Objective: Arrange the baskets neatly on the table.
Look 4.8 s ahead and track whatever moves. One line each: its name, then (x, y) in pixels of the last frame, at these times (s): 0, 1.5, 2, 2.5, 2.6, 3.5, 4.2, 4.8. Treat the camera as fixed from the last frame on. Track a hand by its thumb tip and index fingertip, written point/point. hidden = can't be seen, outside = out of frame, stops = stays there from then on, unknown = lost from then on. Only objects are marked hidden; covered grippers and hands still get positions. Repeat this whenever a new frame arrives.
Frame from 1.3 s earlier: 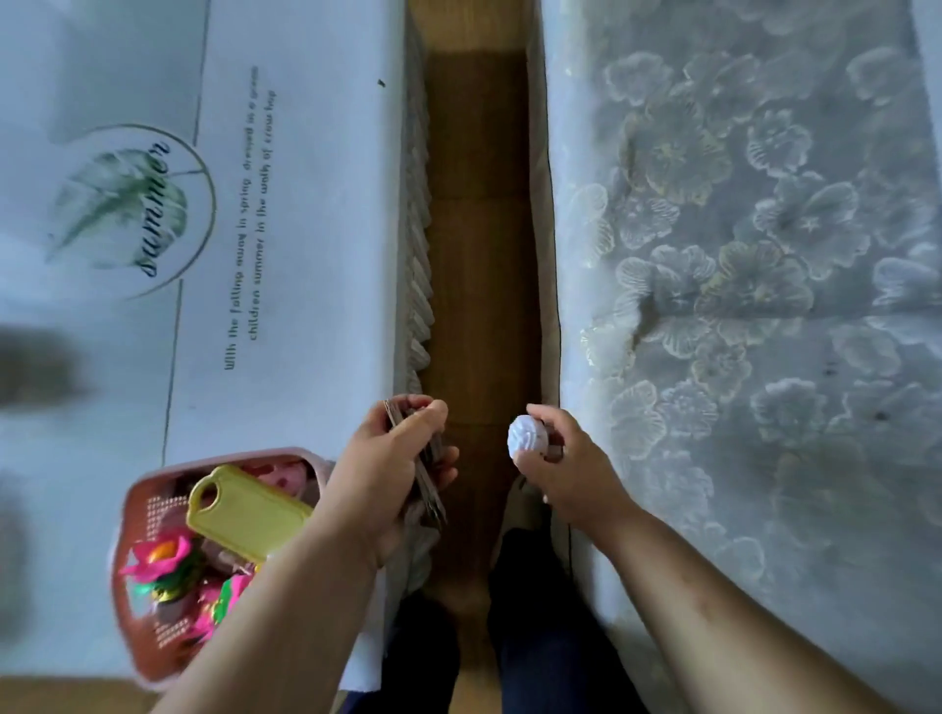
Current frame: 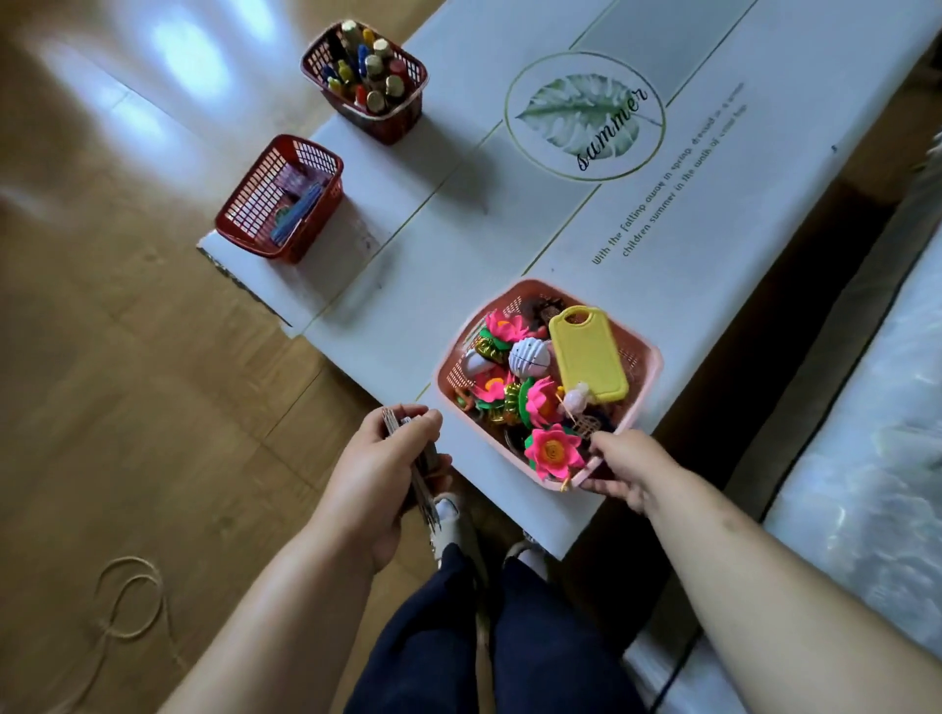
pink basket of toys: (548, 386) (344, 252) (257, 215) (259, 223) stops
red basket with cards and purple box: (280, 197) (188, 102) (75, 22) (134, 16) (159, 13) (367, 139) (403, 135) (431, 118)
red basket of small bottles: (365, 79) (365, 79) (365, 79) (365, 79) (365, 79) (365, 79) (365, 74) (345, 100)
stack of cards: (414, 471) (184, 220) (96, 169) (92, 132) (108, 117) (265, 123) (333, 130) (317, 133)
left hand: (436, 410)/(432, 411) (190, 187)/(187, 188) (93, 124)/(89, 124) (129, 98)/(134, 96) (158, 90)/(159, 87) (294, 68)/(297, 89) (340, 90)/(339, 103) (335, 121)/(330, 118)
right hand: (597, 452)/(588, 446) (376, 319)/(370, 306) (290, 263)/(284, 258) (345, 131)/(342, 143) (356, 93)/(344, 116) (416, 223)/(411, 214) (439, 229)/(431, 221) (466, 215)/(462, 207)

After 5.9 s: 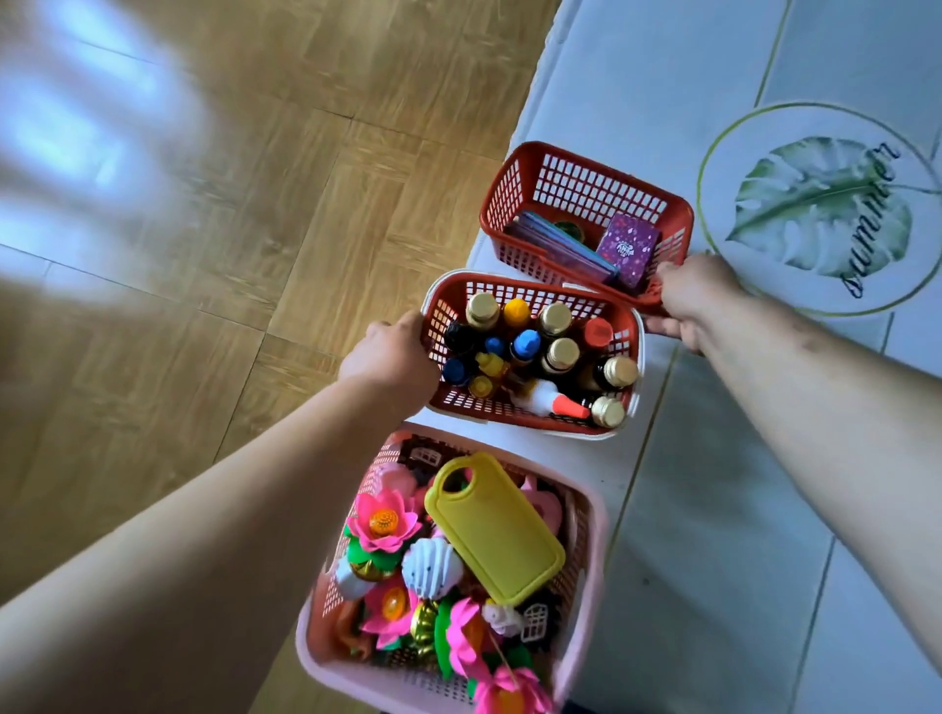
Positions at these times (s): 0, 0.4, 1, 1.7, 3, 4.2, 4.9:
red basket with cards and purple box: (586, 225) (597, 274) outside stops
red basket of small bottles: (531, 355) (531, 390) (548, 405) stops
stack of cards: hidden hidden (488, 525) hidden hidden hidden (555, 399)
left hand: (418, 360)/(423, 325) (421, 367)/(428, 326) (534, 313)/(577, 381) unknown
right hand: (668, 262)/(650, 270) (675, 312)/(660, 318) (730, 389)/(737, 378) unknown

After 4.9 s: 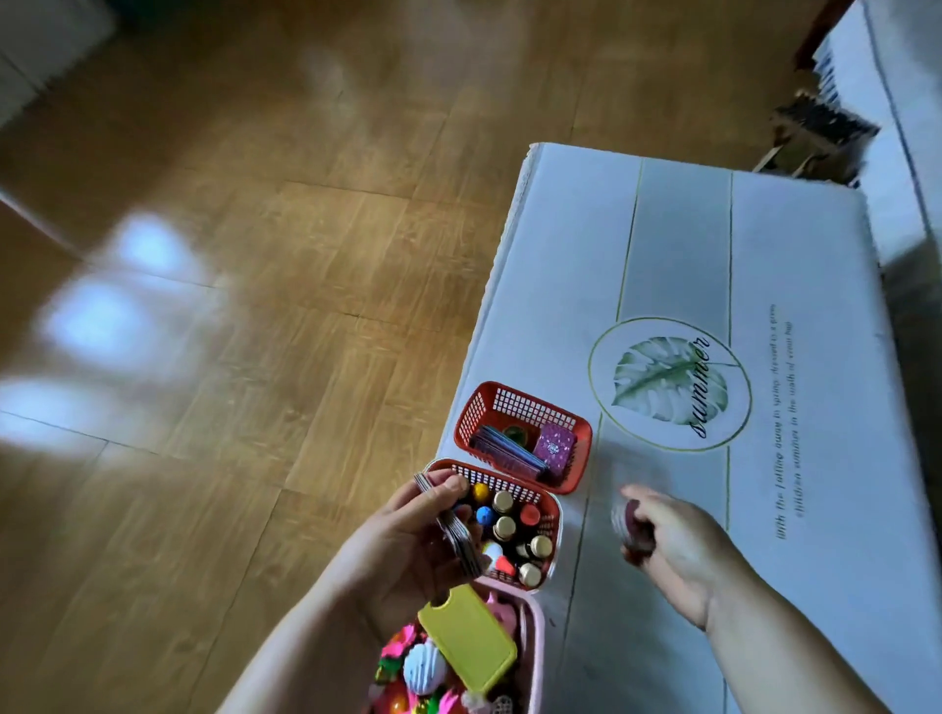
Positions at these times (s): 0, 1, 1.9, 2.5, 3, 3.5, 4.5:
pink basket of toys: (461, 658) (461, 658) (461, 658) (461, 658) (461, 658) (461, 658) (444, 675)
red basket with cards and purple box: (523, 436) (523, 436) (523, 436) (523, 436) (509, 436) (500, 437) (500, 437)
red basket of small bottles: (500, 526) (500, 526) (500, 526) (500, 526) (500, 526) (485, 523) (480, 527)
stack of cards: (450, 526) (439, 483) (499, 444) (491, 446) (492, 458) stops
small stack of round picture discs: (631, 524) (515, 440) (497, 433) stops
left hand: (468, 498)/(472, 482) (446, 457)/(447, 447) (580, 443)/(559, 412) (561, 438)/(544, 421) (443, 431)/(442, 439) (427, 477)/(419, 506) (374, 603)/(369, 600)
right hand: (627, 509)/(620, 496) (515, 428)/(521, 418) (621, 484)/(614, 474) (595, 480)/(599, 470) (558, 467)/(553, 448) (551, 534)/(546, 553) (549, 652)/(549, 643)

